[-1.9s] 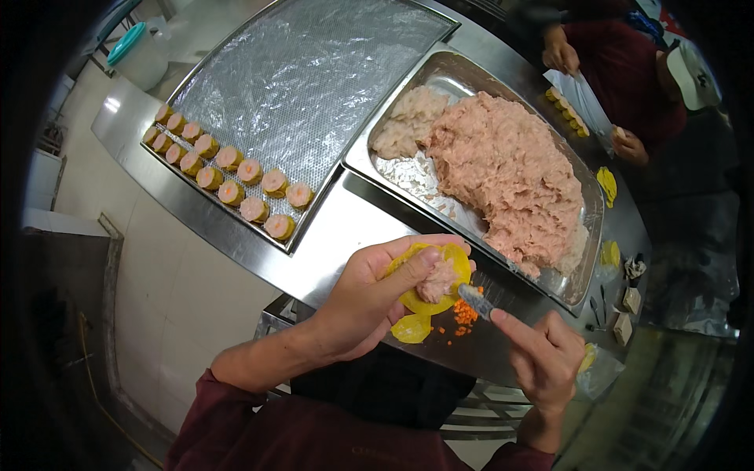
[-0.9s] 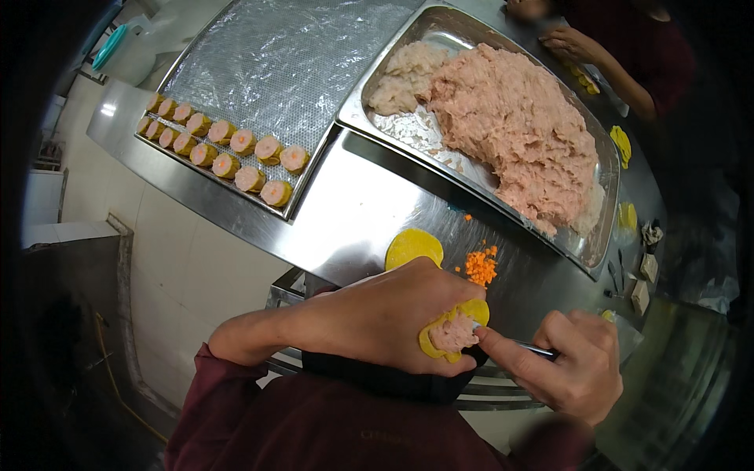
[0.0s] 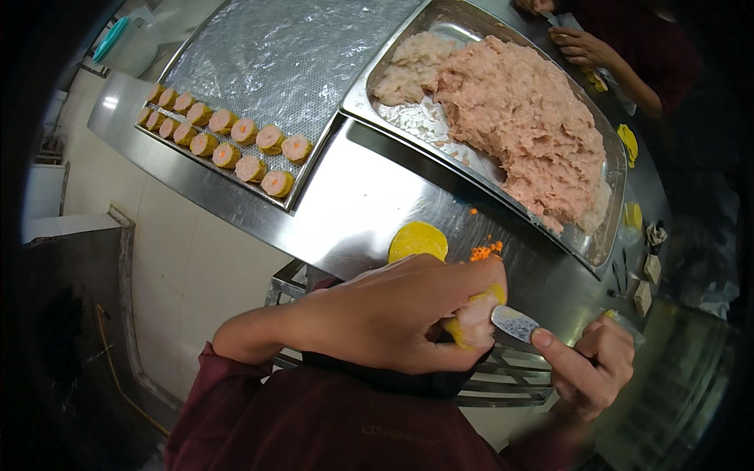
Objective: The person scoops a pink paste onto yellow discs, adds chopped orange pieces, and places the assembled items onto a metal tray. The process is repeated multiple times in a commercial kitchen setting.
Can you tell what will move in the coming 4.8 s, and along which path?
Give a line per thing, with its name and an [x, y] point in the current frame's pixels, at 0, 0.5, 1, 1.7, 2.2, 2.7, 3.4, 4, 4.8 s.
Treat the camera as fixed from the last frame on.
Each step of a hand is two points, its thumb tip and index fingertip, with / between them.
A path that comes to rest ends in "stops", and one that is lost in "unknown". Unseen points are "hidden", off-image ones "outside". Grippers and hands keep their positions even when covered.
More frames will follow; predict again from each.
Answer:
small metal spatula: [527, 331] [519, 341] [532, 353] [536, 353] [519, 361] [516, 360] [512, 355] [526, 355] [506, 364]
yellow wrapper dumpling with pink filling: [474, 320] [466, 333] [467, 342] [469, 344] [468, 355] [467, 357] [467, 359] [467, 353] [473, 368]
left hand: [492, 354]/[461, 330] [486, 360]/[454, 332] [479, 375]/[463, 337] [489, 374]/[468, 340] [485, 382]/[469, 354] [485, 383]/[471, 353] [496, 381]/[475, 353] [489, 382]/[467, 348] [495, 389]/[485, 361]
right hand: [533, 342]/[532, 339] [531, 363]/[530, 352] [542, 360]/[541, 352] [538, 356]/[539, 354] [520, 368]/[523, 370] [515, 367]/[519, 371] [510, 367]/[516, 367] [516, 368]/[524, 366] [510, 380]/[511, 380]

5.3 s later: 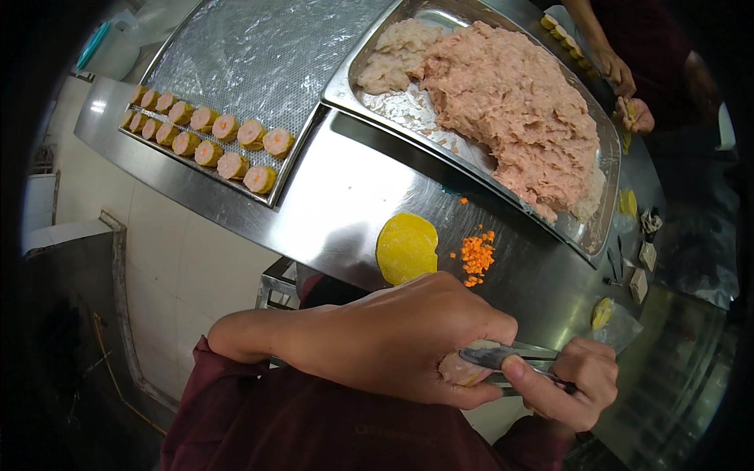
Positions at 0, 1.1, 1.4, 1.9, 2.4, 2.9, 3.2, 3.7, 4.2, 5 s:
small metal spatula: [497, 359] [505, 347] [495, 354] [495, 217] [413, 73] [394, 81] [407, 71] [406, 66] [457, 174] [477, 344]
yellow wrapper dumpling with pink filling: [464, 367] [451, 356] [456, 359] [379, 319] [362, 320] [335, 319] [346, 316] [350, 313] [354, 276] [423, 340]
left hand: [492, 388]/[477, 355] [476, 376]/[456, 346] [480, 386]/[464, 353] [425, 350]/[394, 314] [385, 353]/[394, 326] [367, 370]/[345, 328] [384, 362]/[352, 324] [387, 361]/[359, 319] [387, 315]/[375, 272] [453, 363]/[435, 331]
right hand: [504, 374]/[507, 374] [504, 364]/[505, 360] [502, 369]/[500, 368] [535, 253]/[518, 218] [432, 81]/[430, 73] [413, 79]/[410, 84] [428, 73]/[424, 76] [423, 69]/[420, 73] [496, 191]/[472, 177] [494, 355]/[482, 357]

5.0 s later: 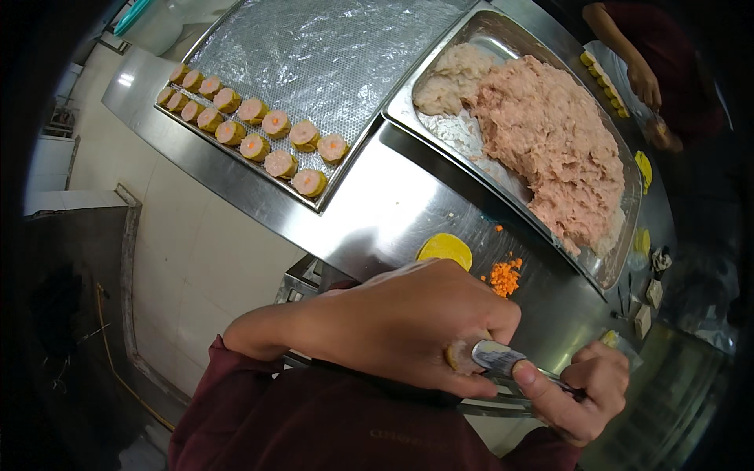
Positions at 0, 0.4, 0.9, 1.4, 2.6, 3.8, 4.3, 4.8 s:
small metal spatula: [507, 363] [514, 367] [512, 372] [506, 377] [522, 363] [517, 289] [534, 318] [508, 354]
yellow wrapper dumpling with pink filling: [464, 356] [465, 364] [465, 370] [468, 377] [466, 361] [455, 335] [462, 318] [490, 340]
left hand: [487, 378]/[477, 348] [484, 390]/[467, 359] [483, 392]/[481, 363] [489, 402]/[485, 371] [489, 390]/[472, 361] [475, 363]/[475, 344] [484, 347]/[476, 324] [493, 365]/[499, 340]
right hand: [518, 373]/[513, 373] [510, 380]/[515, 380] [505, 383]/[511, 386] [502, 387]/[506, 388] [520, 368]/[522, 368] [533, 314]/[528, 297] [545, 331]/[541, 317] [528, 378]/[521, 363]

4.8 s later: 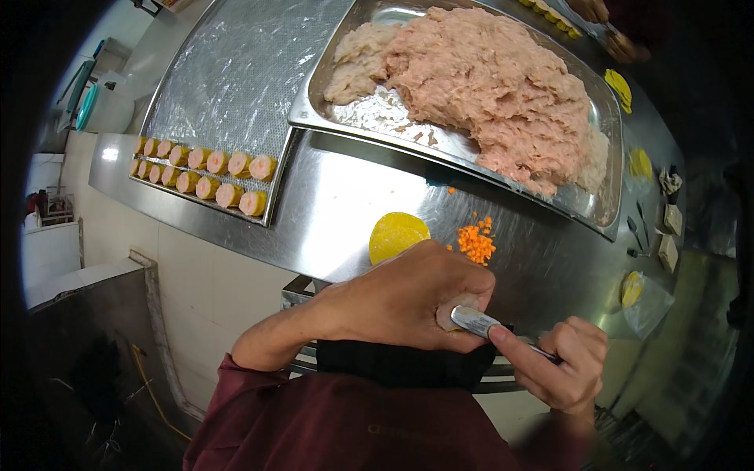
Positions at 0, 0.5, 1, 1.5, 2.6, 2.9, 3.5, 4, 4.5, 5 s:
small metal spatula: [485, 326] [486, 334] [498, 330] [498, 336] [491, 348] [497, 342] [480, 323] [468, 310] [476, 294] [480, 288]
yellow wrapper dumpling with pink filling: [455, 314] [448, 323] [448, 331] [445, 335] [447, 350] [444, 346] [396, 291] [344, 224] [331, 214] [270, 135]
left hand: [467, 342]/[464, 312] [470, 350]/[460, 316] [467, 359]/[451, 329] [465, 366]/[440, 332] [473, 376]/[459, 348] [458, 373]/[444, 344] [422, 312]/[414, 292] [353, 239]/[359, 200] [331, 226]/[339, 198] [273, 146]/[284, 109]
right hand: [521, 350]/[496, 335] [527, 367]/[500, 342] [521, 348]/[501, 341] [516, 361]/[500, 347] [511, 362]/[492, 358] [514, 357]/[498, 354] [497, 340]/[483, 332] [495, 333]/[478, 313] [505, 324]/[488, 301] [508, 318]/[494, 297]

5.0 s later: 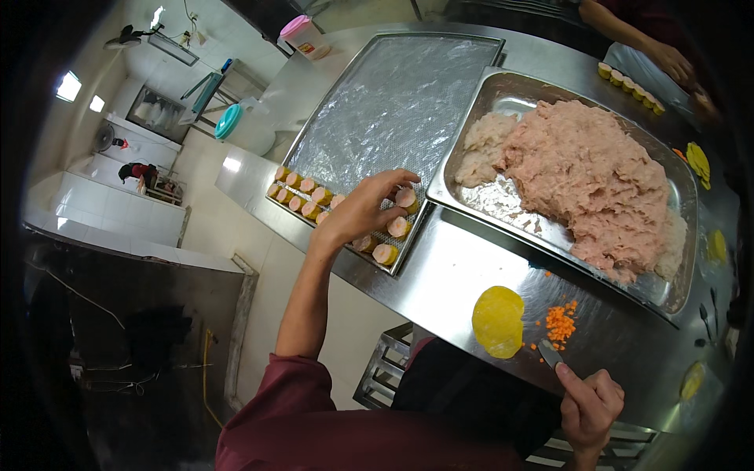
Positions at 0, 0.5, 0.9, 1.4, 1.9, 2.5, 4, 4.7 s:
small metal spatula: [553, 358] [554, 356] [567, 352] [563, 310] [584, 306] [666, 235] [578, 303] [553, 333]
yellow wrapper dumpling with pink filling: [498, 316] [498, 316] [498, 316] [498, 316] [499, 311] [497, 309] [510, 289] [516, 317]
left hand: [408, 210]/[420, 181] [407, 212]/[427, 184] [415, 235]/[450, 184] [465, 303]/[549, 295] [502, 338]/[506, 321] [499, 311]/[502, 300] [504, 275]/[537, 265] [508, 304]/[551, 282]
right hand: [570, 389]/[561, 366] [570, 387]/[562, 364] [573, 366]/[571, 347] [573, 342]/[574, 321] [598, 333]/[597, 311] [673, 240]/[667, 238] [596, 326]/[583, 301] [582, 370]/[559, 337]

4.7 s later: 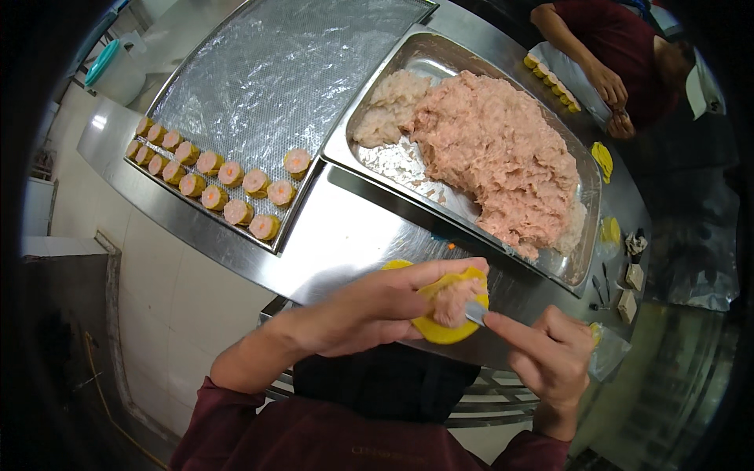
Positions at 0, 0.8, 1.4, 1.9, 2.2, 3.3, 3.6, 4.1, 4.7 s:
small metal spatula: [481, 314] [478, 374] [468, 361] [496, 365] [493, 377] [486, 367] [494, 373] [495, 379] [482, 377]
yellow wrapper dumpling with pink filling: [450, 305] [440, 366] [438, 367] [437, 362] [441, 370] [447, 374] [438, 372] [439, 377] [445, 380]
left hand: [445, 294]/[476, 263] [451, 387]/[440, 360] [460, 389]/[438, 358] [463, 389]/[457, 347] [468, 404]/[443, 370] [471, 391]/[453, 368] [466, 394]/[448, 369] [463, 400]/[446, 374] [461, 396]/[450, 376]
right hand: [513, 347]/[492, 320] [486, 400]/[463, 365] [493, 383]/[479, 371] [493, 377]/[500, 376] [488, 386]/[495, 385] [497, 388]/[490, 379] [493, 384]/[497, 381] [491, 388]/[494, 388] [495, 401]/[492, 387]

